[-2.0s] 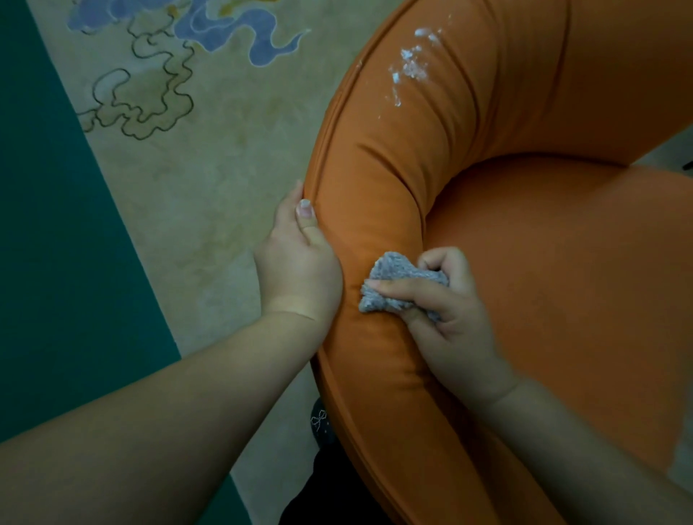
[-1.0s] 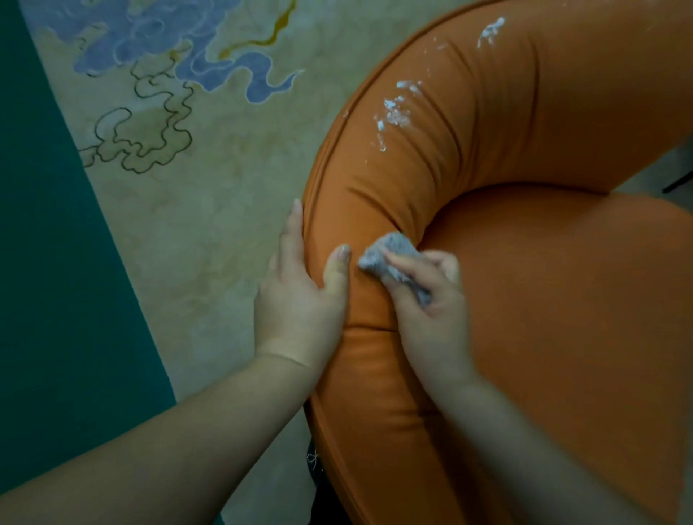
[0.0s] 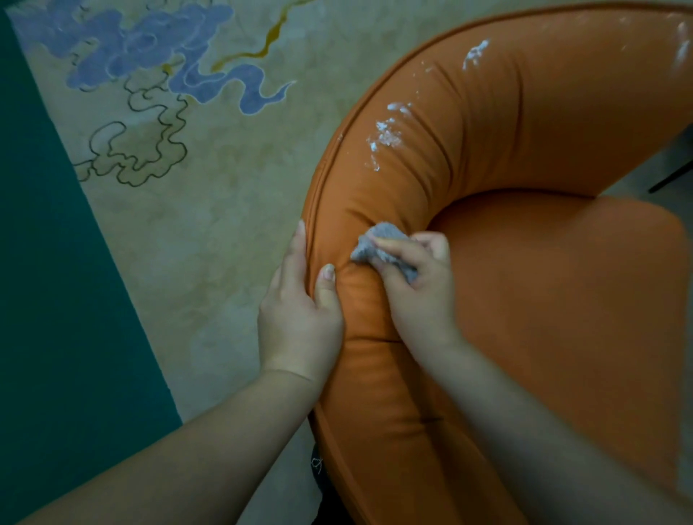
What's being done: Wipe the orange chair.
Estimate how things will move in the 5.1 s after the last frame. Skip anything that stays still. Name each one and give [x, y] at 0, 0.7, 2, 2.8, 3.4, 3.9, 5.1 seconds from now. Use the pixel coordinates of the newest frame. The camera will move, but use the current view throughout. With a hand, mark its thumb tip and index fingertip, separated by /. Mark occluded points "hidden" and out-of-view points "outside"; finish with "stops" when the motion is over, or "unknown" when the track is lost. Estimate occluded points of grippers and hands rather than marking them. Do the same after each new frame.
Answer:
small grey cleaning cloth: [382, 247] [400, 207] [387, 112] [373, 154] [366, 168] [370, 217] [389, 214]
left hand: [326, 268]/[299, 221] [331, 254]/[297, 211] [333, 152]/[331, 130] [325, 153]/[329, 134] stops
right hand: [372, 257]/[374, 231] [393, 216]/[393, 191] [388, 119]/[393, 90] [371, 164]/[375, 129] [362, 187]/[365, 148] [361, 232]/[359, 201] [358, 205]/[379, 226]

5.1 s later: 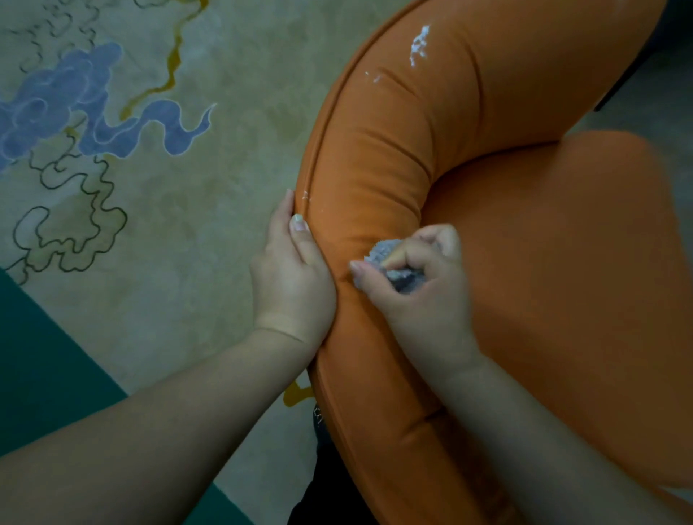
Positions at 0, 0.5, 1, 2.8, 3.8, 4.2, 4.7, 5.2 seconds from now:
small grey cleaning cloth: [392, 265] [383, 243] [330, 225] [423, 105] [420, 27] [420, 15] [369, 82] [383, 49]
left hand: [291, 216]/[287, 190] [293, 219]/[289, 191] [296, 224]/[290, 192] [333, 103]/[322, 89] [341, 95]/[330, 79] [366, 92]/[344, 51] [346, 102]/[331, 76] [336, 111]/[323, 89]
right hand: [353, 267]/[384, 281] [356, 254]/[378, 247] [309, 232]/[309, 197] [408, 100]/[418, 79] [409, 27]/[424, 0] [404, 19]/outside [361, 83]/[361, 55] [382, 51]/[380, 24]

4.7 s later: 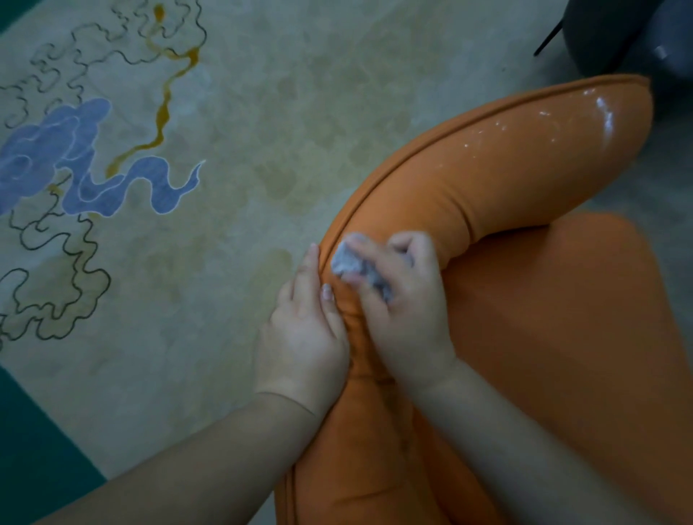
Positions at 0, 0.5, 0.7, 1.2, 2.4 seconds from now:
small grey cleaning cloth: [357, 263] [371, 217] [348, 272] [372, 237] [394, 317]
left hand: [333, 290]/[317, 242] [323, 286]/[309, 250] [321, 291]/[308, 253] [322, 287]/[310, 250] [333, 284]/[317, 246]
right hand: [349, 266]/[347, 233] [370, 221]/[367, 192] [343, 273]/[341, 244] [371, 239]/[373, 210] [378, 318]/[392, 303]

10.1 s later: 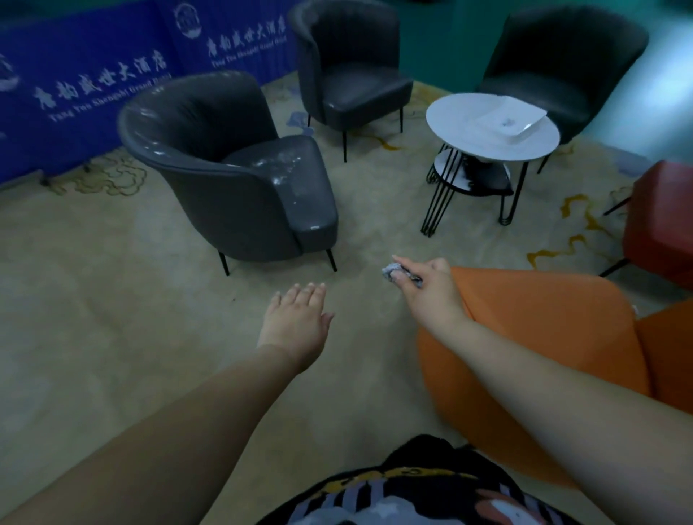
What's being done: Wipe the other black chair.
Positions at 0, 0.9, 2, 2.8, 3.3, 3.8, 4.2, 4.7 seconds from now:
small grey cleaning cloth: [398, 272] [405, 187] [381, 97] [349, 72] [301, 61] [257, 80] [251, 114] [243, 166]
left hand: [330, 307]/[320, 277] [334, 204]/[326, 188] [318, 124]/[310, 117] [304, 106]/[293, 104] [271, 98]/[258, 99] [258, 115]/[243, 121] [266, 143]/[254, 152] [262, 189]/[248, 193]
right hand: [394, 271]/[396, 254] [404, 185]/[405, 177] [380, 94]/[379, 92] [349, 71]/[345, 68] [299, 61]/[295, 58] [258, 79]/[251, 79] [253, 113]/[246, 115] [245, 165]/[237, 166]

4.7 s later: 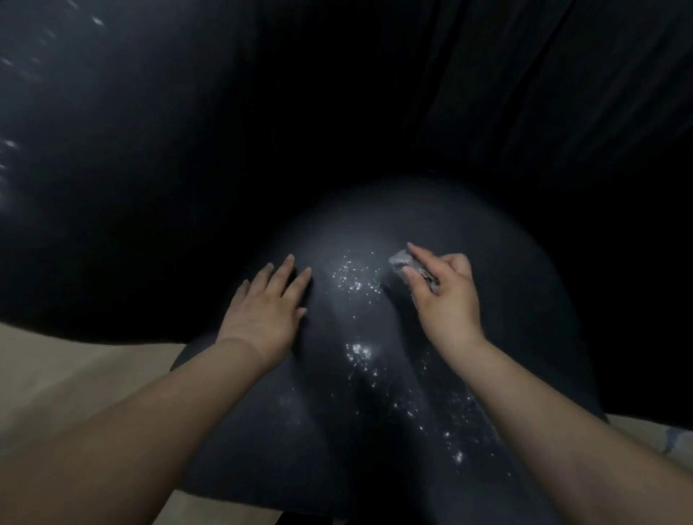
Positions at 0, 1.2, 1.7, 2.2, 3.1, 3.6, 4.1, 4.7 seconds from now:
small grey cleaning cloth: [407, 264] [334, 250] [334, 296] [326, 322] [288, 343] [255, 355] [276, 342] [277, 341]
left hand: [305, 301]/[305, 258] [300, 325]/[300, 254] [302, 323]/[299, 252] [297, 325]/[297, 258] [245, 400]/[222, 316] [226, 399]/[204, 335] [233, 422]/[197, 347] [253, 436]/[210, 353]
right hand: [406, 268]/[410, 244] [334, 258]/[330, 232] [331, 304]/[321, 277] [322, 334]/[313, 306] [288, 356]/[269, 331] [250, 366]/[233, 343] [276, 350]/[262, 329] [277, 356]/[262, 330]

